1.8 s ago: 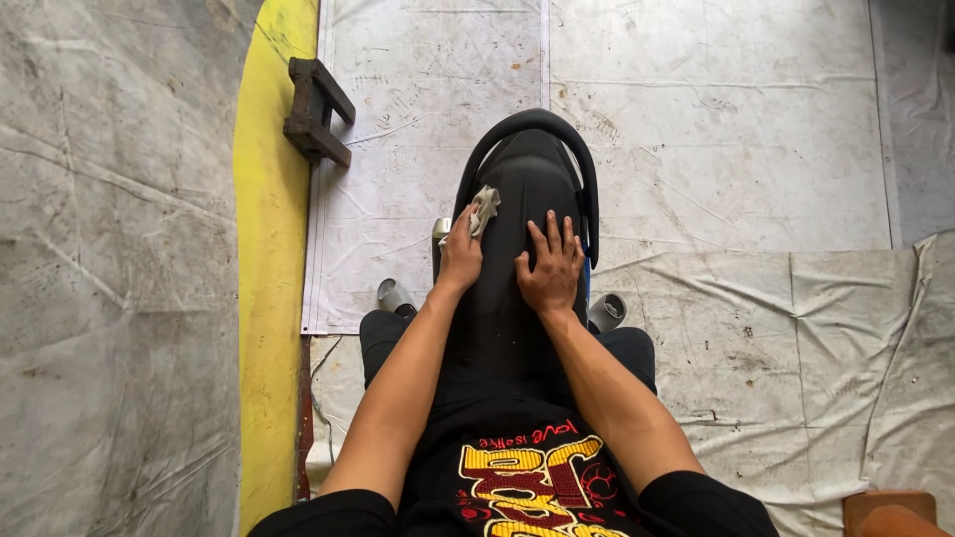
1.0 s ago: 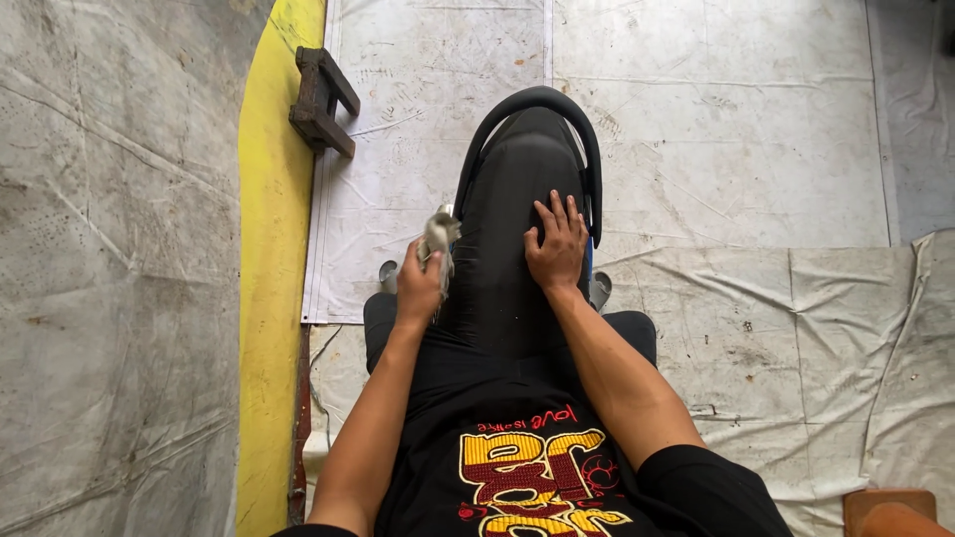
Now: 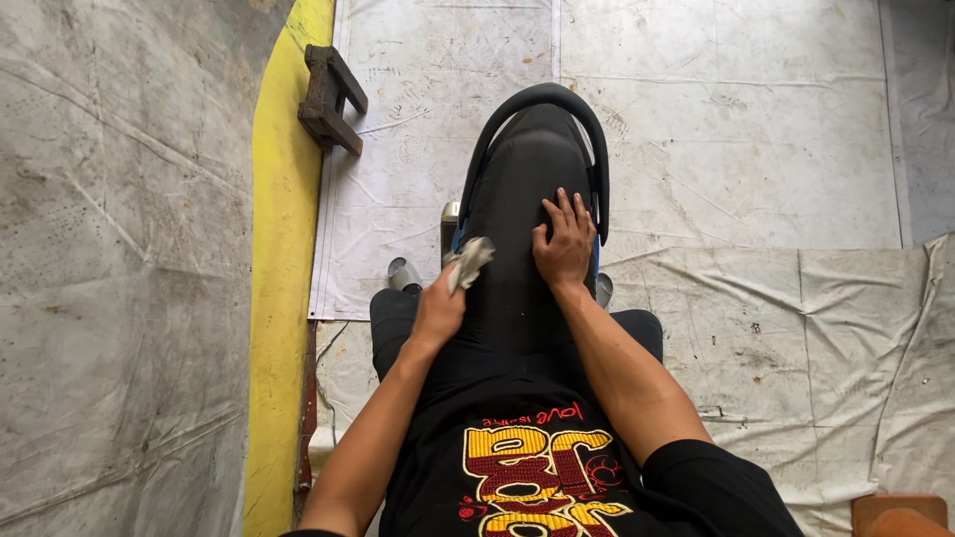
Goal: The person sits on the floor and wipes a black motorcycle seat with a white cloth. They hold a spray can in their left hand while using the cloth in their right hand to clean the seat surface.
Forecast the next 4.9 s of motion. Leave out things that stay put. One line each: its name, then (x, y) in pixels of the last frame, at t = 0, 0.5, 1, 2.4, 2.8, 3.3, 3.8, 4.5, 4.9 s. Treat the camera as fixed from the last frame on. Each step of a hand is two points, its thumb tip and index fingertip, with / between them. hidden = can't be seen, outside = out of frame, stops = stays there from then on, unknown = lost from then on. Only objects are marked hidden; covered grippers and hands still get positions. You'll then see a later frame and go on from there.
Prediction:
off-white cleaning cloth: (470, 261) (477, 236) (450, 269) (493, 232) (571, 216) (595, 222) (591, 211) (567, 222) (548, 150)
left hand: (463, 280)/(463, 261) (466, 255)/(466, 230) (446, 289)/(440, 276) (487, 249)/(484, 220) (564, 255)/(559, 218) (532, 367)/(520, 363) (521, 312)/(507, 314) (479, 168)/(452, 169) (480, 173)/(454, 164)
right hand: (543, 227)/(545, 202) (546, 226)/(548, 204) (545, 227)/(547, 204) (549, 228)/(549, 209) (566, 222)/(554, 223) (600, 214)/(601, 206) (573, 223)/(588, 212) (559, 239)/(581, 213) (548, 164)/(558, 131)

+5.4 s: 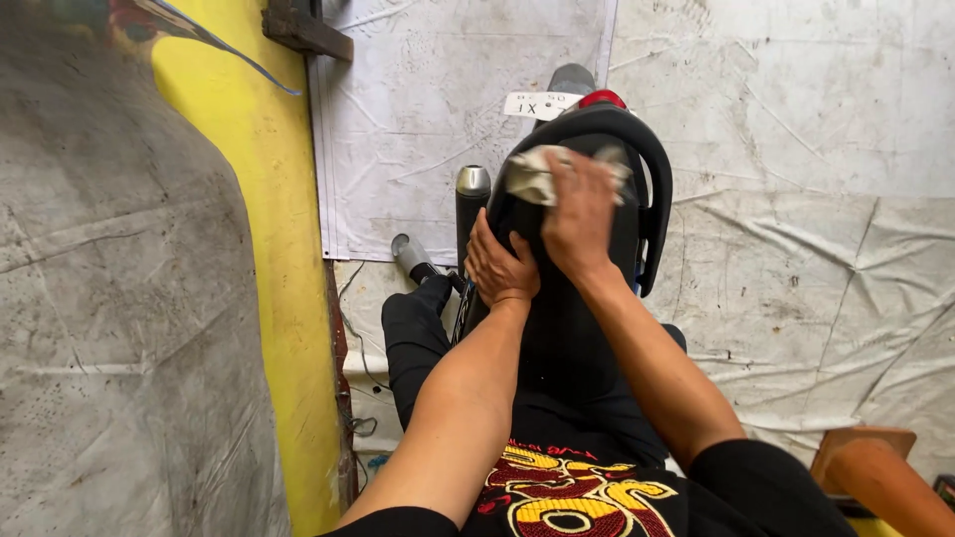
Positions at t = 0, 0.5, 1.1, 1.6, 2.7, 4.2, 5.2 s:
off-white cleaning cloth: (543, 175) (576, 165) (540, 182) (599, 235) (598, 201) (537, 369) (532, 373)
left hand: (514, 230)/(479, 206) (514, 228)/(478, 203) (516, 224)/(480, 204) (513, 227)/(476, 204) (517, 227)/(482, 204) (489, 364)/(540, 348) (508, 355)/(504, 328)
right hand: (562, 197)/(550, 153) (598, 193)/(582, 149) (574, 217)/(544, 178) (608, 278)/(607, 228) (585, 220)/(617, 178) (581, 374)/(539, 342) (551, 388)/(554, 366)

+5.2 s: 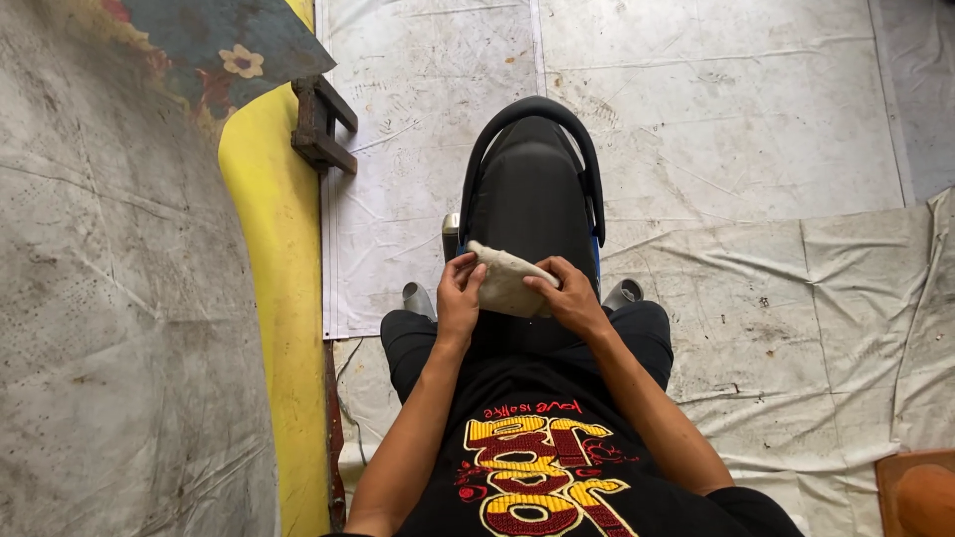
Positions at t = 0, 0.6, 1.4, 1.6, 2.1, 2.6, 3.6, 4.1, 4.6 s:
off-white cleaning cloth: (510, 283) (482, 276) (490, 263) (490, 261) (509, 180) (539, 143) (495, 197) (512, 174) (526, 160)
left hand: (486, 266)/(483, 257) (476, 266)/(480, 263) (467, 295)/(481, 244) (467, 290)/(481, 246) (486, 189)/(509, 158) (513, 150)/(525, 134) (470, 212)/(486, 182) (498, 187)/(496, 149) (505, 167)/(524, 141)
right hand: (525, 282)/(528, 277) (521, 283)/(512, 280) (517, 239)/(527, 201) (520, 195)/(529, 161) (526, 192)/(531, 161) (525, 196)/(531, 163) (523, 201)/(528, 167) (521, 203)/(528, 171) (521, 204)/(529, 178)

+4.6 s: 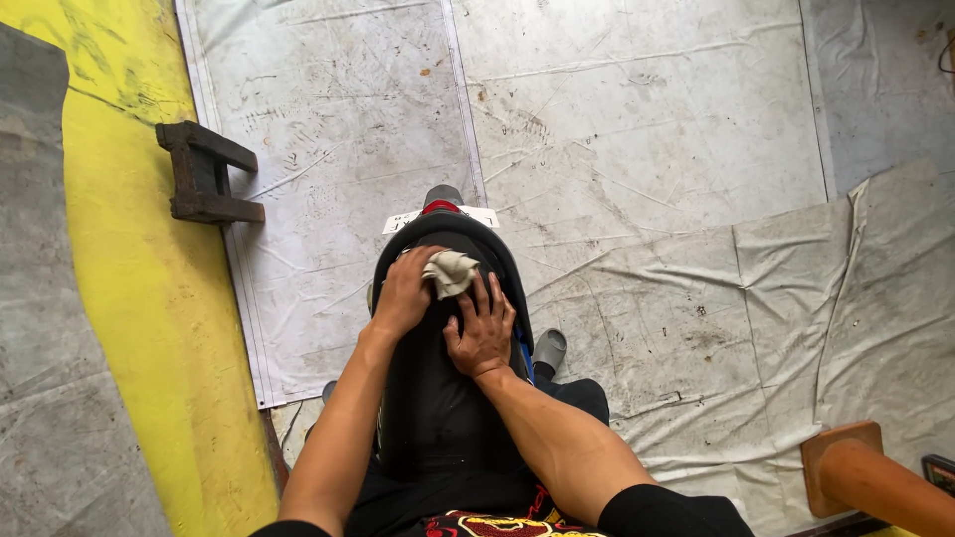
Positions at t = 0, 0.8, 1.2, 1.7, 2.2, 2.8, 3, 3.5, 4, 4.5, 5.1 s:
off-white cleaning cloth: (451, 272) (397, 378) (393, 405) (452, 293) (428, 294) (383, 424) (384, 411) (432, 317) (448, 239) (421, 318) (417, 394)
left hand: (427, 281)/(445, 250) (393, 381)/(383, 356) (391, 411)/(378, 381) (439, 294)/(437, 268) (422, 297)/(420, 268) (392, 433)/(385, 407) (395, 426)/(389, 413) (435, 318)/(437, 294) (435, 243)/(430, 222) (418, 324)/(413, 296) (425, 405)/(425, 381)
right hand: (451, 321)/(458, 288) (447, 317)/(449, 278) (449, 310)/(453, 271) (460, 315)/(469, 276) (468, 318)/(472, 279) (467, 308)/(472, 272) (466, 307)/(472, 270) (467, 300)/(471, 268) (465, 304)/(470, 268) (467, 303)/(473, 268) (488, 304)/(497, 271)

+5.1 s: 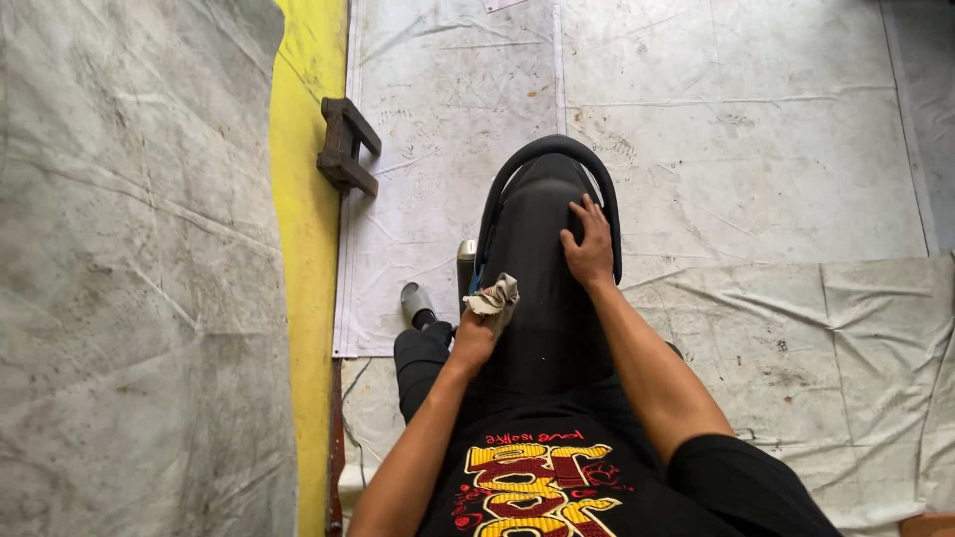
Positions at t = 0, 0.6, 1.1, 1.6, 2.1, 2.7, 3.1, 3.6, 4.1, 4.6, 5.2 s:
off-white cleaning cloth: (494, 298) (601, 299) (568, 281) (562, 234) (510, 203) (582, 240) (597, 224) (619, 208) (577, 227) (488, 197) (558, 217)
left hand: (500, 307)/(501, 290) (549, 289)/(539, 269) (494, 239)/(459, 237) (460, 242)/(440, 236) (461, 254)/(456, 234) (487, 209)/(489, 210) (489, 237)/(479, 239) (470, 255)/(467, 275) (472, 237)/(470, 243) stops
right hand: (565, 230)/(575, 203) (614, 306)/(601, 308) (582, 321)/(578, 285) (583, 272)/(571, 234) (506, 221)/(502, 199) (593, 276)/(592, 243) (599, 242)/(605, 233) (619, 228)/(615, 229) (590, 257)/(590, 229) (498, 203)/(487, 192) (585, 253)/(566, 215)

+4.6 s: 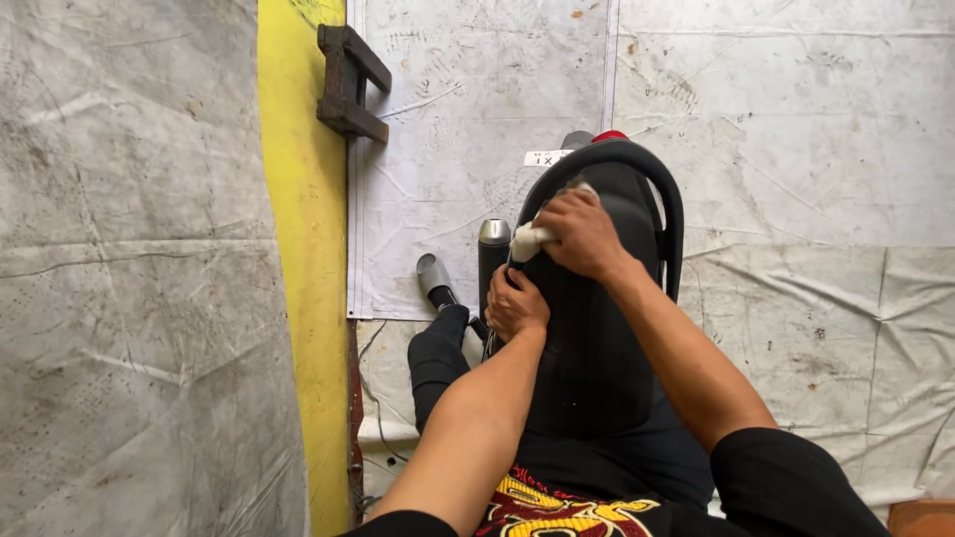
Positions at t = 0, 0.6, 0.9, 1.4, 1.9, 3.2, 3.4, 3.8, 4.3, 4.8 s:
off-white cleaning cloth: (537, 233) (621, 271) (629, 341) (642, 344) (610, 273) (606, 220) (618, 282) (618, 360) (616, 336) (610, 203)
right hand: (550, 242)/(537, 227) (647, 317)/(633, 272) (644, 383)/(647, 345) (633, 371)/(649, 350) (603, 307)/(617, 272) (601, 254)/(609, 218) (611, 323)/(622, 289) (610, 405)/(620, 368) (604, 367)/(619, 334) (598, 222)/(612, 189)

